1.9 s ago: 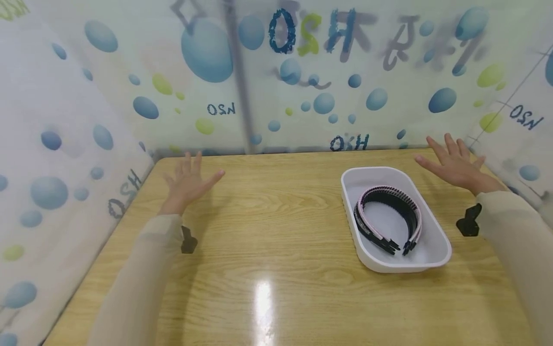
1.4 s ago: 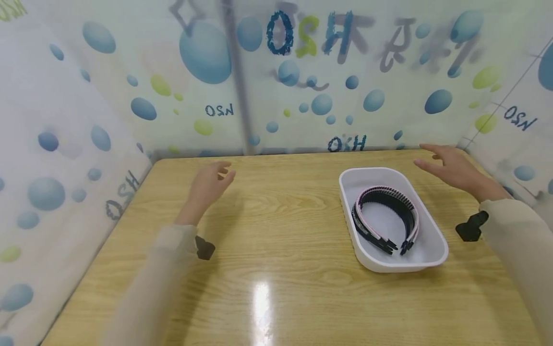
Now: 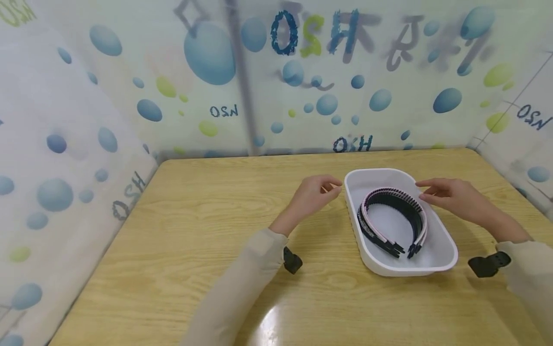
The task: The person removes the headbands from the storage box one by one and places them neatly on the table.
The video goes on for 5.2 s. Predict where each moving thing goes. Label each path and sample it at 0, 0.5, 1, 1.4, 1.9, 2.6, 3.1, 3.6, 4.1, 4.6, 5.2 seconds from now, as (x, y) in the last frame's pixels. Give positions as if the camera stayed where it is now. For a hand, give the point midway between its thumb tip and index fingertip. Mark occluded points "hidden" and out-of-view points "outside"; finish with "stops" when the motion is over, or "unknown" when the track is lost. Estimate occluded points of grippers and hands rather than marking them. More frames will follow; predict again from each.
pink toothed headband: (395, 219) (395, 219) (395, 219) (395, 219) (395, 219) (395, 218) (394, 217) (392, 212) (384, 197) (362, 185) (328, 181)
left hand: (337, 187) (354, 184) (368, 181) (376, 183) (378, 188) (376, 190) (378, 188) (377, 183) (367, 169) (344, 158) (312, 156)

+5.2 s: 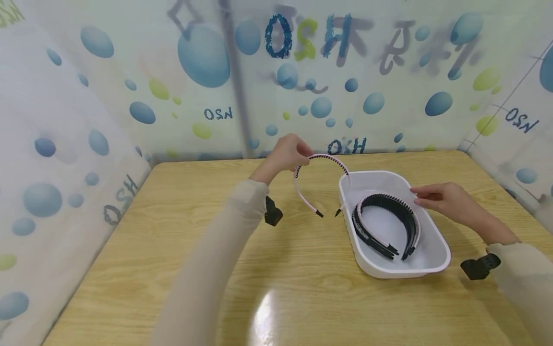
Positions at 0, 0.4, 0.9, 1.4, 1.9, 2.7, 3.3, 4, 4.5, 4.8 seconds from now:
pink toothed headband: (323, 184) (299, 186) (274, 191) (258, 193) (246, 195) (227, 202) (224, 204) stops
left hand: (307, 159) (283, 162) (257, 167) (242, 170) (229, 173) (212, 181) (210, 186) stops

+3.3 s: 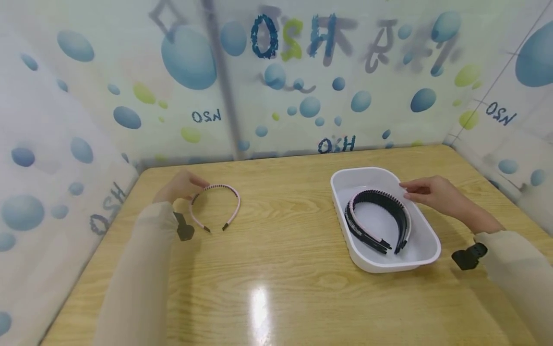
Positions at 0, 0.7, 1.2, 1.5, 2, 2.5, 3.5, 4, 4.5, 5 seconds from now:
left hand: (200, 189) (197, 189) (197, 190) (197, 189) (206, 177) (244, 172) (307, 185) (334, 190) (351, 193) (358, 187)

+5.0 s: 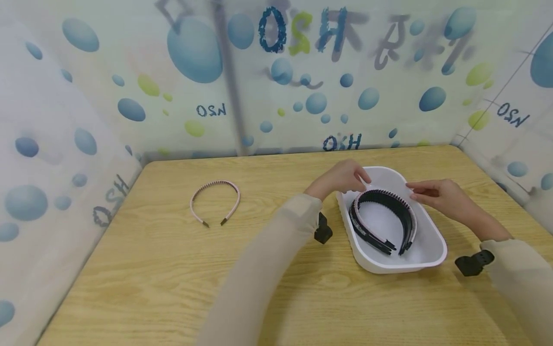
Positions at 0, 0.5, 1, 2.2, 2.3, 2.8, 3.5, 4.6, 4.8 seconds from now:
pink toothed headband: (385, 218) (385, 218) (386, 219) (386, 217) (385, 216) (379, 209) (363, 196) (330, 188) (325, 187)
left hand: (364, 186) (371, 186) (368, 191) (370, 188) (369, 187) (362, 181) (347, 168) (315, 161) (310, 161)

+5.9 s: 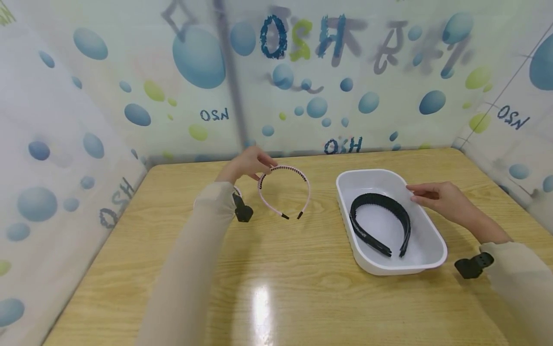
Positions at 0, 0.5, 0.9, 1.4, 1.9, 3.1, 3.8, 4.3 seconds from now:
pink toothed headband: (284, 191) (273, 195) (269, 200) stops
left hand: (269, 169) (259, 174) (255, 178) (254, 181) (253, 182) (252, 181) (268, 169) (294, 165)

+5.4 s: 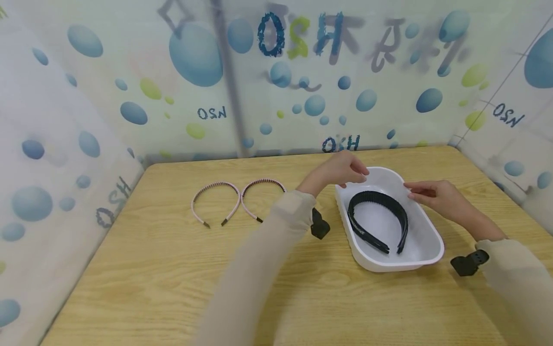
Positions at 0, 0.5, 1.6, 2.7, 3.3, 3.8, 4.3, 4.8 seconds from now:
black toothed headband: (378, 220) (378, 220) (379, 220) (379, 216) (380, 210) (378, 197) (360, 186) (333, 183)
left hand: (363, 177) (375, 181) (366, 192) (365, 188) (369, 181) (366, 168) (347, 156) (321, 153)

